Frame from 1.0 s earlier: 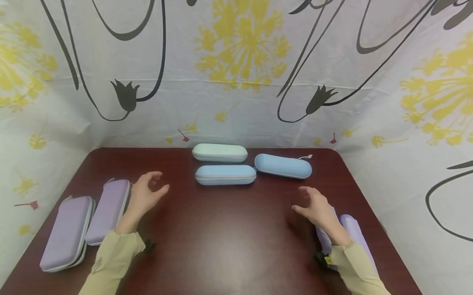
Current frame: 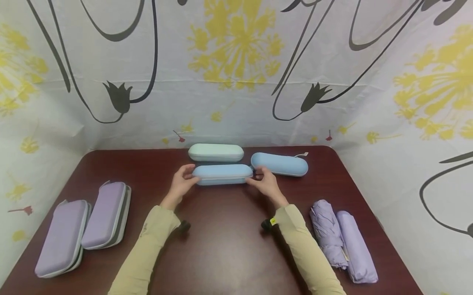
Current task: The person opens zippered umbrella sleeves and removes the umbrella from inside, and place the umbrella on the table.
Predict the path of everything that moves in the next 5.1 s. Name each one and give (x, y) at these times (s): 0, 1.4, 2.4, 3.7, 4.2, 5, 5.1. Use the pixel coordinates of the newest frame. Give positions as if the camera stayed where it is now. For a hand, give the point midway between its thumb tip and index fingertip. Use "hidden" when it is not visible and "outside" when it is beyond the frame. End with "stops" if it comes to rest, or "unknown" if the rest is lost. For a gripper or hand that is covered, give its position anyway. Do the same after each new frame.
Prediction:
light blue zippered umbrella case: (222, 175) (214, 186) (214, 193) stops
left hand: (201, 172) (194, 186) (198, 193) (199, 195) (199, 195) (200, 201) (201, 202)
right hand: (255, 174) (244, 186) (243, 181) (246, 182) (254, 190) (246, 201) (244, 202)

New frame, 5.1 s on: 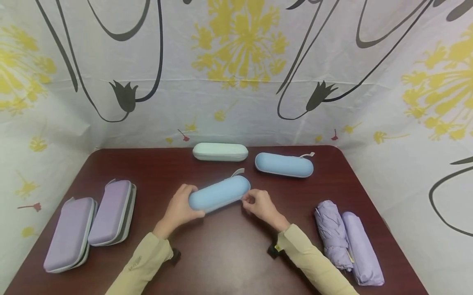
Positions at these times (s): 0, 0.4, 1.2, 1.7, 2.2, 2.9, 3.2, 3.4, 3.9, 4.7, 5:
light blue zippered umbrella case: (220, 194) (219, 195) (220, 198) (218, 201) (217, 203) (217, 204) (218, 206) (220, 207) (223, 206) (230, 200) (231, 197)
left hand: (205, 201) (207, 206) (213, 210) (216, 213) (210, 180) (223, 185) (220, 186) (218, 187) (214, 190) (215, 193) (216, 196)
right hand: (248, 202) (240, 204) (236, 207) (235, 211) (236, 211) (237, 210) (238, 210) (241, 211) (252, 216) (266, 215) (266, 212)

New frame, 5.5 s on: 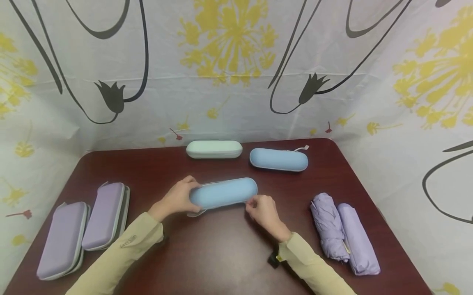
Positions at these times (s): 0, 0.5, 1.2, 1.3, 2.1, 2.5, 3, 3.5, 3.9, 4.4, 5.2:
light blue zippered umbrella case: (223, 193) (224, 193) (223, 193) (223, 193) (223, 196) (226, 198) (221, 203) (219, 203) stops
left hand: (206, 198) (206, 197) (206, 196) (206, 197) (204, 194) (206, 184) (214, 176) (214, 177) (211, 180) (216, 200) (213, 201)
right hand: (251, 205) (237, 208) (226, 210) (228, 204) (247, 193) (249, 206) (236, 222) (231, 222) (233, 208) (230, 205) (228, 199)

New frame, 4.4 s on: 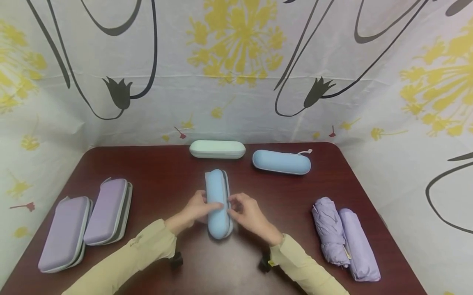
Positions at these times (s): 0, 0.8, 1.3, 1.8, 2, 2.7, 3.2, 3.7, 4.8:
light blue zippered umbrella case: (219, 203) (217, 204) (217, 204) (216, 204) (216, 204) (217, 203) (217, 203) (207, 204) (154, 204)
folded blue umbrella: hidden (224, 204) (226, 204) (229, 204) (229, 204) (233, 203) (234, 203) (252, 203) (292, 221)
left hand: (218, 200) (215, 201) (214, 201) (213, 201) (214, 201) (218, 200) (217, 201) (201, 200) (153, 201)
right hand: (232, 206) (231, 200) (224, 185) (227, 187) (227, 189) (233, 188) (235, 186) (253, 188) (291, 203)

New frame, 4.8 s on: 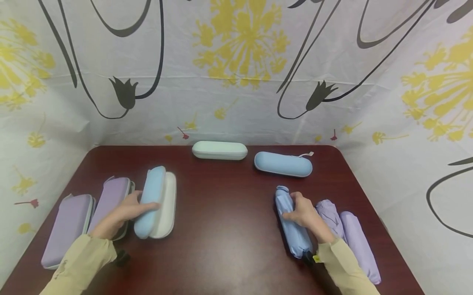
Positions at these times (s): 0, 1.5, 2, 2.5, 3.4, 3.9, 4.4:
light blue zippered umbrella case: (156, 203) (143, 204) (142, 203) stops
folded blue umbrella: (293, 223) (302, 226) stops
left hand: (155, 200) (146, 200) (145, 198) (165, 180) (195, 149) (196, 147) (199, 149)
right hand: (292, 205) (301, 210) (298, 210) (285, 198) (247, 153) (242, 146) (244, 147)

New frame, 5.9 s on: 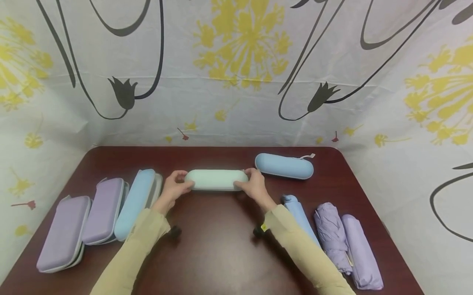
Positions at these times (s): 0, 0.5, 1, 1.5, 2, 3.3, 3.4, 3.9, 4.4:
mint green zippered umbrella case: (217, 179) (218, 194) (217, 202) (218, 203) (218, 208) stops
left hand: (194, 179) (193, 193) (193, 201) (198, 200) (197, 208) stops
right hand: (245, 178) (247, 192) (251, 200) (254, 197) (249, 196) (250, 195) (250, 196) (257, 201) (259, 204)

